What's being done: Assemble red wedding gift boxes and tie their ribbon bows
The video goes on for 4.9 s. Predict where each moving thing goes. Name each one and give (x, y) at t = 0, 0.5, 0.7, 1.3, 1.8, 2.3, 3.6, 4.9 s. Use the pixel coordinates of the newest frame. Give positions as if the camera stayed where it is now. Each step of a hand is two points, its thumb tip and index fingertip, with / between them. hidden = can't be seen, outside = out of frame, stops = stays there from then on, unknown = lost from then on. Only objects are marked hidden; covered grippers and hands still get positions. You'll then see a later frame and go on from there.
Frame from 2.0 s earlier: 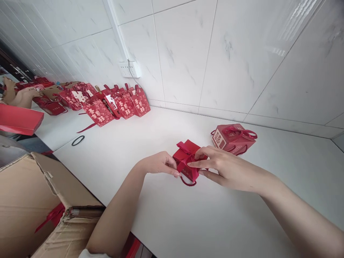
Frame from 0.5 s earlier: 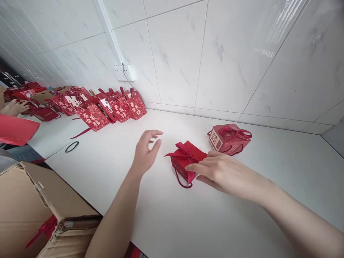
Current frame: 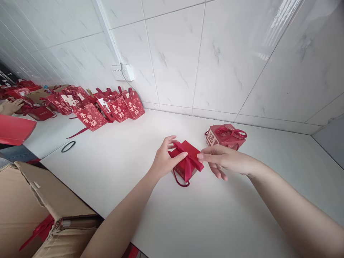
left hand: (186, 153)/(178, 137) (188, 156)/(186, 150) (183, 156)/(185, 151) (181, 152)/(181, 155) (174, 146)/(178, 152) (176, 149)/(177, 159) (189, 157)/(187, 157) (169, 156)/(160, 164)
right hand: (199, 158)/(206, 167) (199, 158)/(203, 165) (199, 156)/(204, 163) (200, 146)/(206, 155) (201, 148)/(208, 156) (201, 148)/(205, 154) (208, 166)/(214, 168) (202, 158)/(204, 167)

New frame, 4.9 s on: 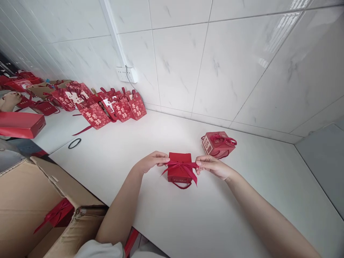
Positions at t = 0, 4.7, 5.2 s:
right hand: (197, 163)/(199, 170) (190, 175)/(187, 179) (212, 140)/(225, 125)

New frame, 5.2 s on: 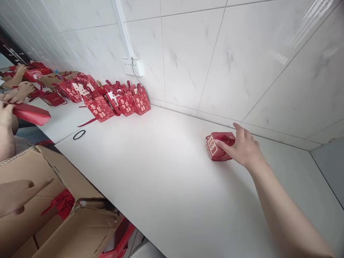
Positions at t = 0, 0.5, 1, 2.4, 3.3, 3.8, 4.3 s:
red gift box with cream label and bow: (221, 146) (192, 156) (187, 154) (188, 159) (191, 161) (193, 160) (192, 164)
right hand: (217, 141)/(233, 125) (215, 141)/(215, 125) (207, 140)/(204, 139) (199, 140)/(198, 137) (205, 146)/(199, 141) (207, 145)/(202, 141) (203, 140)/(199, 143)

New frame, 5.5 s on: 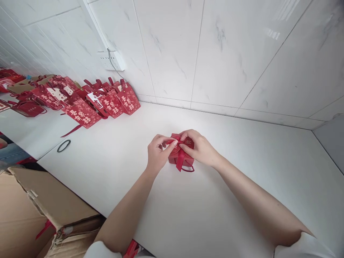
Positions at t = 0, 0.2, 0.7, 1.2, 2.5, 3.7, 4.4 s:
left hand: (177, 143)/(175, 140) (174, 145)/(173, 148) (170, 149)/(165, 155) (166, 146)/(164, 152) (169, 142)/(169, 151) (168, 143)/(164, 151) (168, 143)/(169, 153)
right hand: (184, 144)/(182, 141) (184, 145)/(182, 144) (186, 146)/(184, 148) (196, 128)/(192, 134) (192, 143)/(194, 146) (192, 144)/(197, 151) (192, 144)/(201, 152)

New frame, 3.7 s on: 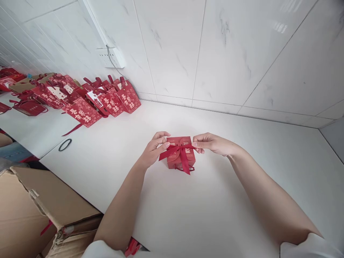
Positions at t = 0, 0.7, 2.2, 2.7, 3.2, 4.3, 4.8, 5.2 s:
red gift box with cream label and bow: (180, 153) (183, 156) (184, 155) (187, 153) (184, 154) (187, 158) stops
left hand: (169, 142)/(164, 151) (169, 142)/(169, 152) (175, 157)/(186, 151) (179, 158)/(189, 152) (187, 152)/(174, 137) (189, 155)/(183, 146) stops
right hand: (193, 144)/(199, 151) (193, 143)/(203, 152) (187, 163)/(188, 170) (193, 173)/(188, 182) (191, 179)/(182, 181) (203, 158)/(211, 170) (202, 173)/(202, 181) (207, 177)/(215, 185)

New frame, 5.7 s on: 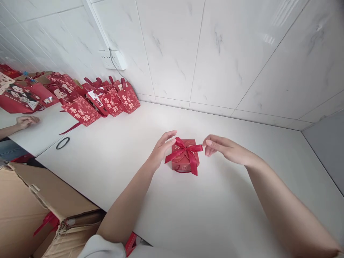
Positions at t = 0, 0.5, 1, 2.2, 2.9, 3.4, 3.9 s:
red gift box with cream label and bow: (184, 156) (184, 156) (184, 156) (185, 155) (184, 141) (185, 136) (181, 134)
left hand: (176, 140)/(178, 133) (178, 142)/(175, 148) (177, 142)/(171, 150) (171, 142)/(169, 152) (177, 148)/(176, 136) (178, 149)/(176, 135) (175, 144)/(177, 135)
right hand: (208, 142)/(204, 151) (196, 151)/(203, 157) (197, 146)/(201, 157) (202, 144)/(206, 157) (196, 145)/(190, 131) (201, 135)/(190, 136) (192, 149)/(192, 132)

